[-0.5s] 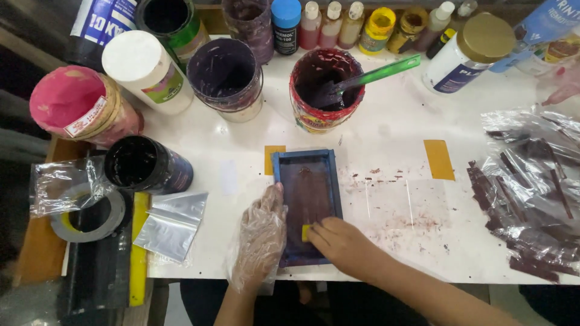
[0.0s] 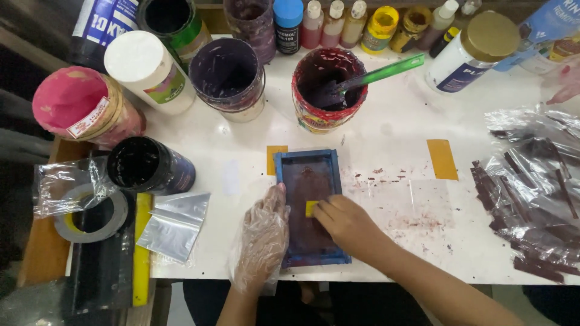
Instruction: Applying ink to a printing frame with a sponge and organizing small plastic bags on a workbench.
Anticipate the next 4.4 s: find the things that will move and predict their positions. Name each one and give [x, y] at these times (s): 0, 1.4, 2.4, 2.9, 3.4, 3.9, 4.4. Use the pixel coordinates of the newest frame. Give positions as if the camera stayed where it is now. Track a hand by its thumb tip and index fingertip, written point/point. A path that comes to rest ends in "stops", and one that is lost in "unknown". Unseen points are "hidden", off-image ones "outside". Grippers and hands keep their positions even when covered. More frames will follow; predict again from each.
yellow sponge: [313, 209] [315, 220] [318, 239] [315, 220] [313, 232] [316, 235] [310, 217]
right hand: [327, 216]/[313, 210] [320, 228]/[312, 223] [329, 252]/[317, 243] [323, 226]/[312, 221] [324, 236]/[314, 230] [327, 251]/[315, 238] [319, 228]/[311, 217]

